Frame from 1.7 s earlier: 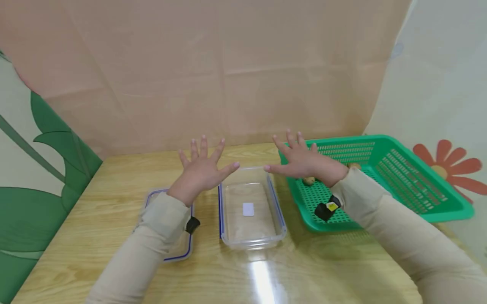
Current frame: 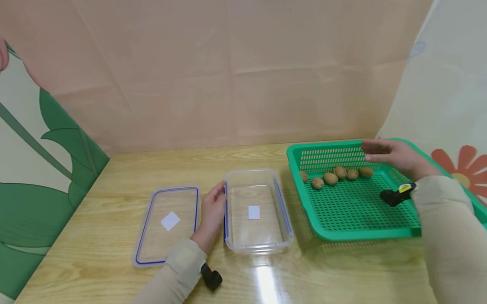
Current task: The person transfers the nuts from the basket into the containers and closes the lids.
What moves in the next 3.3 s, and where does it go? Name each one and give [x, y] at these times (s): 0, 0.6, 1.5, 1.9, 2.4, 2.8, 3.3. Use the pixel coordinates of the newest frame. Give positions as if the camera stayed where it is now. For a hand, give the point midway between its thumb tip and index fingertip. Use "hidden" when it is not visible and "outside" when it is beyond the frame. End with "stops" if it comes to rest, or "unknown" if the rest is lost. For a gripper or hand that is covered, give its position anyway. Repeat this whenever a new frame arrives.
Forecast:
brown walnut: [366, 172] [366, 172] [366, 172] [364, 174] [363, 173] [355, 161] [339, 148]
right hand: [374, 150] [376, 161] [371, 171] [369, 172] [370, 171] [366, 162] [349, 149]

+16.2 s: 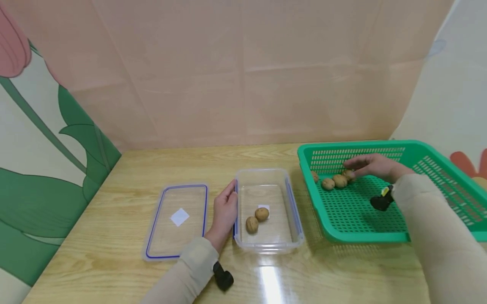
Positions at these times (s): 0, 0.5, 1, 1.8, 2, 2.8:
brown walnut: [348, 176] [348, 179] [350, 175] [351, 165] [350, 162] [334, 155]
right hand: [356, 170] [352, 178] [354, 174] [357, 163] [356, 159] [343, 151]

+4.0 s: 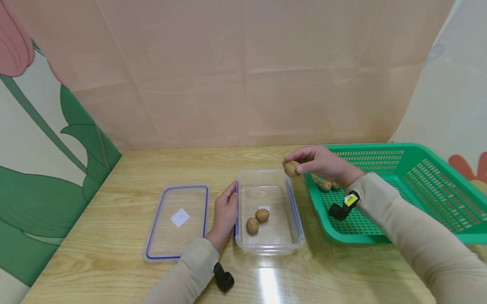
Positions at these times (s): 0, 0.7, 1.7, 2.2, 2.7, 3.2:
brown walnut: [292, 169] [270, 179] [256, 199] [248, 210] stops
right hand: [300, 165] [275, 175] [260, 199] [260, 197] [268, 185] [284, 171]

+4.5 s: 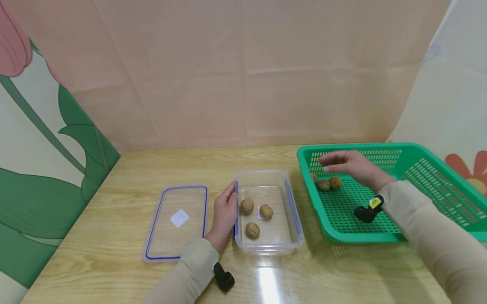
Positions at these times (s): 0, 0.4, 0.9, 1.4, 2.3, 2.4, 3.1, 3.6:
brown walnut: [336, 182] [336, 182] [336, 182] [335, 181] [339, 169] [339, 167] [340, 156] [330, 154]
right hand: [331, 165] [339, 170] [339, 175] [338, 182] [344, 167] [344, 166] [345, 153] [336, 153]

